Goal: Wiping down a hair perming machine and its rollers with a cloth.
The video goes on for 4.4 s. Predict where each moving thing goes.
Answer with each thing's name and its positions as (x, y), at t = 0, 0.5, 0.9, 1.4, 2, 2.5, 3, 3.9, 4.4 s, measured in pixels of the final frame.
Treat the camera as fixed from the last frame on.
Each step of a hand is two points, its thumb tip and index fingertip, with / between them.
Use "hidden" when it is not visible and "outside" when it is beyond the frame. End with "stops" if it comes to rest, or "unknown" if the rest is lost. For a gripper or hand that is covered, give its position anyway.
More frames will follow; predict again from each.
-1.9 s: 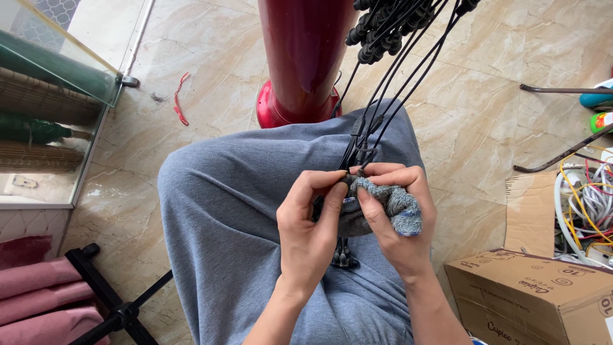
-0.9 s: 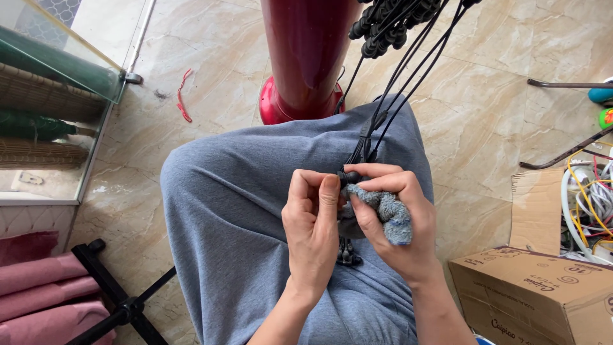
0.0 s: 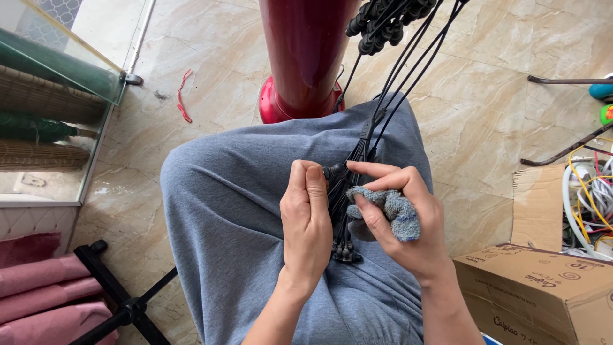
grey-blue cloth: (385, 210) (390, 207) (383, 217) (381, 209) (361, 202) (367, 196) (364, 198) (370, 199) (365, 212)
bunch of black perm cords with connectors: (343, 182) (353, 169) (355, 172) (354, 172) (338, 172) (342, 175) stops
left hand: (313, 168)/(323, 181) (348, 186)/(346, 179) (358, 194)/(356, 184) (362, 190)/(360, 171) (326, 175)/(328, 156) (328, 180)/(327, 164) (331, 181)/(330, 160) (343, 183)/(345, 168) (339, 188)/(333, 168)
right hand: (356, 198)/(371, 188) (365, 194)/(382, 185) (379, 180)/(381, 178) (382, 175)/(387, 173) (355, 178)/(362, 168) (374, 168)/(373, 163) (346, 186)/(358, 173) (373, 160)/(378, 159) (364, 179)/(356, 169)

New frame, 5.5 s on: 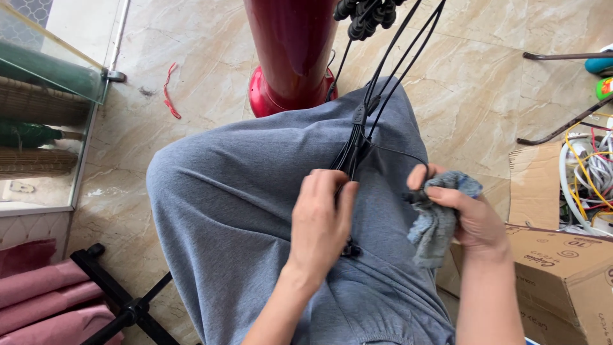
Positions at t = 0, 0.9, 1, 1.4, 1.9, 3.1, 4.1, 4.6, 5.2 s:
grey-blue cloth: (438, 215) (371, 195) (349, 187) (354, 183) (345, 185) (358, 200) (366, 201) (369, 194) (357, 191)
bunch of black perm cords with connectors: (351, 165) (335, 195) (324, 202) (325, 203) (326, 215) (326, 213) (342, 173) (336, 179) (342, 161)
left hand: (352, 186)/(343, 182) (314, 170)/(332, 163) (302, 167)/(324, 161) (297, 173)/(298, 164) (307, 177)/(306, 157) (315, 177)/(323, 172) (332, 182)/(332, 172) (327, 179)/(331, 175) (319, 173)/(319, 183)
right hand: (433, 189)/(419, 184) (354, 190)/(353, 161) (331, 187)/(325, 155) (326, 168)/(330, 149) (323, 178)/(334, 162) (331, 184)/(346, 176) (364, 168)/(369, 160) (345, 180)/(363, 171) (334, 178)/(350, 168)

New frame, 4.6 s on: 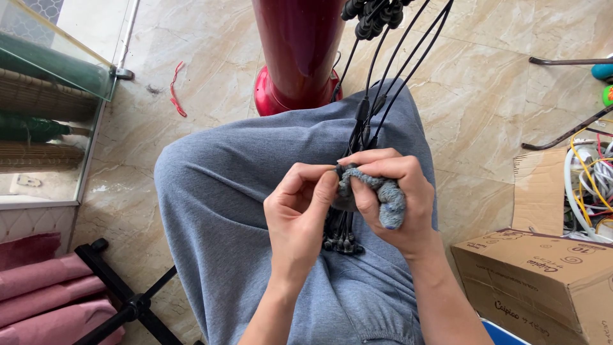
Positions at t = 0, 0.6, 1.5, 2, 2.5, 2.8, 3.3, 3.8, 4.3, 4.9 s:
grey-blue cloth: (375, 192) (364, 189) (378, 184) (363, 188) (383, 176) (385, 207) (430, 196) (432, 165) (356, 164) (369, 163)
bunch of black perm cords with connectors: (343, 177) (348, 159) (347, 171) (342, 175) (348, 169) (352, 167) (357, 176) (350, 183) (330, 213) (336, 213)
left hand: (333, 177)/(337, 173) (326, 171)/(325, 181) (330, 177)/(335, 189) (322, 167)/(326, 185) (330, 178)/(332, 179) (370, 210)/(365, 204) (354, 202)/(342, 192) (318, 168)/(313, 162) (322, 140)/(312, 124) (310, 149)/(313, 139)
right hand: (351, 178)/(369, 169) (341, 176)/(357, 166) (357, 164)/(373, 158) (341, 174)/(357, 160) (394, 136)/(391, 139) (382, 161)/(376, 162) (402, 175)/(407, 170) (422, 152)/(420, 141) (341, 154)/(343, 137) (350, 151)/(352, 135)

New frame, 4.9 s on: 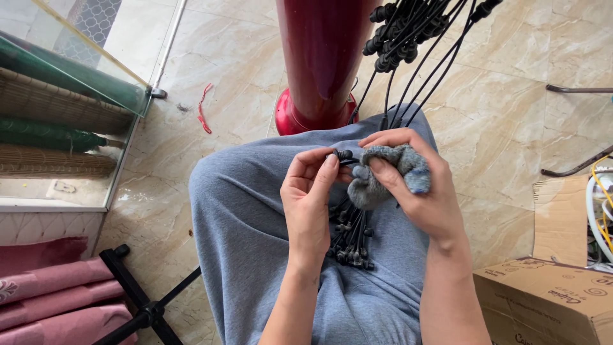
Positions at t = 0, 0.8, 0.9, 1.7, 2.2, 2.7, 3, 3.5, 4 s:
grey-blue cloth: (385, 173) (339, 181) (338, 182) (317, 169) (305, 168) (381, 231) (356, 234) (262, 197) (300, 187)
bunch of black perm cords with connectors: (352, 218) (335, 222) (332, 222) (312, 216) (312, 223) (328, 196) (333, 190) (240, 155) (257, 151)
left hand: (331, 160)/(333, 151) (312, 158)/(319, 169) (310, 159)/(317, 170) (298, 155)/(303, 160) (290, 151)/(294, 153) (271, 149)/(282, 155) (266, 148)/(278, 155) (174, 99)/(188, 109) (219, 142)/(231, 143)
right hand: (368, 162)/(370, 148) (326, 172)/(335, 162) (324, 175)/(332, 164) (304, 163)/(313, 151) (292, 161)/(304, 152) (343, 193)/(365, 207) (337, 196)/(337, 203) (267, 150)/(259, 156) (291, 179)/(291, 165)

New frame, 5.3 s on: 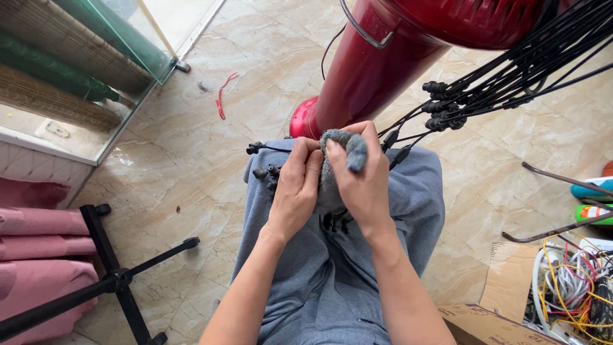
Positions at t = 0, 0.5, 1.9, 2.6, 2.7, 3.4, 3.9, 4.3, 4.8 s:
grey-blue cloth: (338, 165) (351, 177) (355, 181) (362, 184) (364, 185) (353, 196) (363, 198) (356, 198) (363, 198)
bunch of black perm cords with connectors: (316, 158) (324, 160) (336, 163) (339, 164) (340, 165) (333, 162) (338, 165) (334, 167) (340, 166)
left hand: (318, 151)/(320, 152) (311, 145)/(318, 145) (331, 166)/(333, 162) (330, 165)/(334, 154) (331, 166)/(336, 156) (335, 175)/(322, 146) (340, 179)/(323, 145) (333, 181)/(324, 138) (340, 182)/(324, 137)
right hand: (330, 145)/(341, 139) (348, 157)/(359, 147) (362, 153)/(367, 150) (367, 163)/(377, 158) (368, 163)/(377, 157) (343, 180)/(349, 160) (369, 167)/(360, 160) (347, 180)/(343, 164) (371, 166)/(363, 152)

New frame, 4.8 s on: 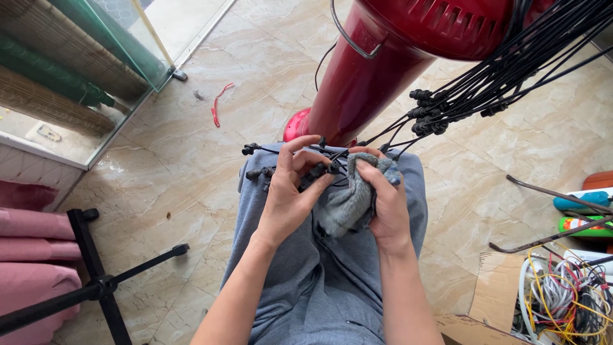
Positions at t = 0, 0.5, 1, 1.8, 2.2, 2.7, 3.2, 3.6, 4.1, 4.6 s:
grey-blue cloth: (352, 195) (345, 193) (346, 185) (331, 190) (352, 179) (333, 192) (332, 189) (340, 185) (346, 188) (341, 193)
bunch of black perm cords with connectors: (331, 165) (331, 162) (329, 160) (323, 155) (325, 161) (315, 155) (311, 157) (317, 154) (326, 152) (329, 153)
left hand: (331, 180)/(316, 137) (328, 170)/(332, 157) (327, 171)/(326, 158) (316, 163)/(317, 151) (307, 158)/(306, 148) (308, 173)/(300, 153) (297, 176)/(294, 160) (306, 176)/(307, 168) (315, 173)/(306, 156) (312, 168)/(308, 157)
right hand: (360, 164)/(352, 152) (356, 163)/(351, 159) (349, 160)/(350, 155) (333, 165)/(337, 153) (354, 159)/(356, 153) (332, 162)/(335, 156) (326, 173)/(327, 161) (327, 175)/(339, 167) (340, 175)/(348, 165) (347, 169)/(352, 165)

